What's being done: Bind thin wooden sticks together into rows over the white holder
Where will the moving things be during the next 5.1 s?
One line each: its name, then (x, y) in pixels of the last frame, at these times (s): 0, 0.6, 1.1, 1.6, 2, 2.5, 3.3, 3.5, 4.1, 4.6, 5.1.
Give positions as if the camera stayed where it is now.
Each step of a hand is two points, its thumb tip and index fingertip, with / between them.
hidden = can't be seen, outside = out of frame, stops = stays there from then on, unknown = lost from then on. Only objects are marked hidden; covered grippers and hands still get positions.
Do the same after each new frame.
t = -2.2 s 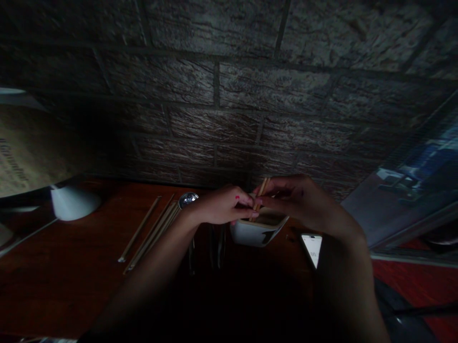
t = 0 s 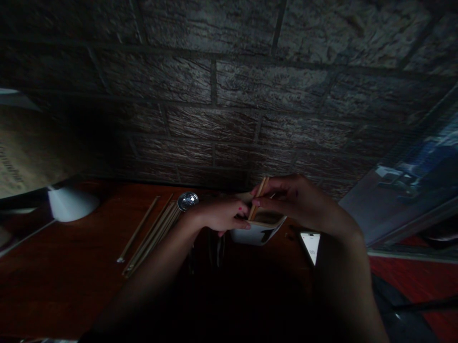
pair of brown wooden chopsticks: (258, 198) (256, 193) (256, 191) (256, 192) (260, 190) (257, 189) (260, 195) (262, 194) (259, 189) stops
left hand: (251, 228)/(239, 231) (245, 220)/(243, 225) (247, 219)/(244, 224) (246, 220)/(240, 224) (249, 216)/(247, 220) (255, 217)/(252, 217) (260, 197)/(267, 197) (260, 199)/(265, 198) (259, 195)/(264, 192) (260, 198)/(268, 189) (260, 202)/(264, 200)
right hand: (255, 203)/(252, 205) (256, 198)/(253, 201) (261, 213)/(259, 210) (267, 207)/(264, 205) (259, 210)/(257, 206) (257, 212)/(254, 208) (258, 214)/(255, 209) (260, 213)/(257, 208) (258, 211)/(254, 201) stops

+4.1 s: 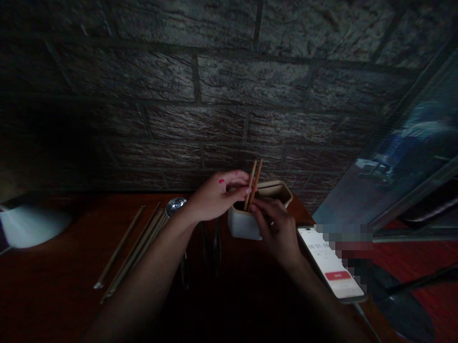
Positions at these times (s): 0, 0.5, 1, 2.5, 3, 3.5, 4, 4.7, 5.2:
left hand: (253, 192)/(259, 189) (254, 195)/(262, 186) (255, 199)/(259, 197) (257, 202)/(259, 203) (256, 203)/(258, 205) (253, 198)/(255, 199) (253, 198)/(253, 200) (250, 197)/(252, 197) (251, 195)/(254, 192)
right hand: (254, 210)/(248, 200) (254, 212)/(249, 203) (254, 211)/(248, 202) (255, 213)/(250, 204) (247, 219)/(254, 207) (246, 217)/(254, 204) (245, 217)/(251, 203) (248, 216)/(250, 205) (249, 216)/(251, 204)

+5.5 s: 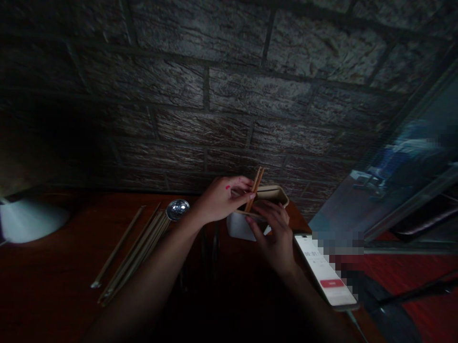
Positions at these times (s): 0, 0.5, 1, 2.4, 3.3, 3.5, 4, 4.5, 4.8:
left hand: (256, 196)/(258, 189) (255, 195)/(258, 193) (256, 196)/(257, 194) (259, 190)/(259, 185) (260, 192)/(259, 187) (260, 190)/(259, 183) (252, 213)/(255, 200) (249, 216)/(249, 210) (249, 215)/(248, 212)
right hand: (250, 220)/(252, 209) (250, 220)/(252, 209) (250, 221)/(252, 210) (248, 223)/(248, 212) (249, 222)/(247, 213) (249, 222)/(248, 213) (254, 221)/(256, 227) (260, 219)/(261, 228) (260, 218)/(260, 227)

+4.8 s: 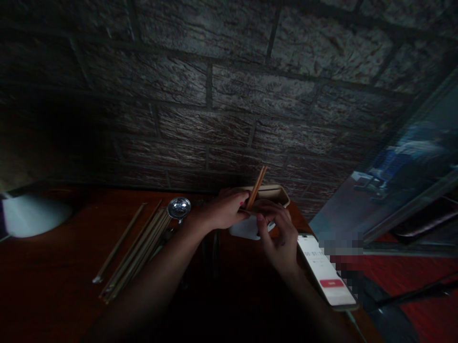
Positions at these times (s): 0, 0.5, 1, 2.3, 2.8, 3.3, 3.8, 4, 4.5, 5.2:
left hand: (250, 214)/(249, 211) (251, 214)/(254, 210) (250, 216)/(256, 194) unknown

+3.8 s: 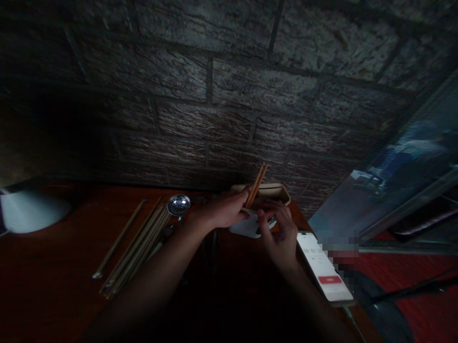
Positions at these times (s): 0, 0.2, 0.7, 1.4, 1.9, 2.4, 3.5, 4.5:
left hand: (252, 217)/(259, 191) (254, 216)/(259, 191) (260, 194)/(262, 180) (258, 199)/(261, 199) (258, 198)/(258, 200) (258, 198)/(260, 197) (259, 197)/(258, 200) (260, 183)/(255, 165)
right hand: (261, 213)/(263, 223) (262, 213)/(264, 223) (259, 214)/(259, 216) (259, 214)/(259, 215) (250, 216)/(257, 207) stops

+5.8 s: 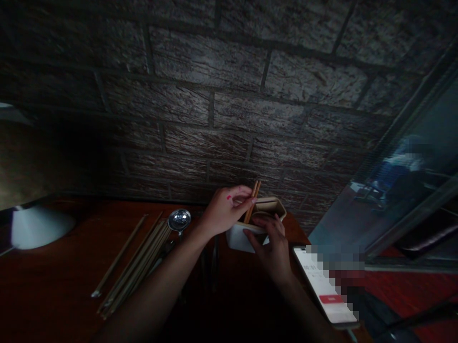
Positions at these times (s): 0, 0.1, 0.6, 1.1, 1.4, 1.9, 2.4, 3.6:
pair of brown wooden chopsticks: (253, 201) (253, 201) (253, 201) (252, 201) (252, 201) (252, 201) (253, 201) (242, 199)
left hand: (258, 201)/(257, 198) (258, 201)/(257, 199) (259, 204)/(259, 203) (255, 230)/(255, 199) (251, 233)/(257, 210) (246, 228)/(253, 220) (246, 228)/(250, 227) (248, 228)/(252, 218)

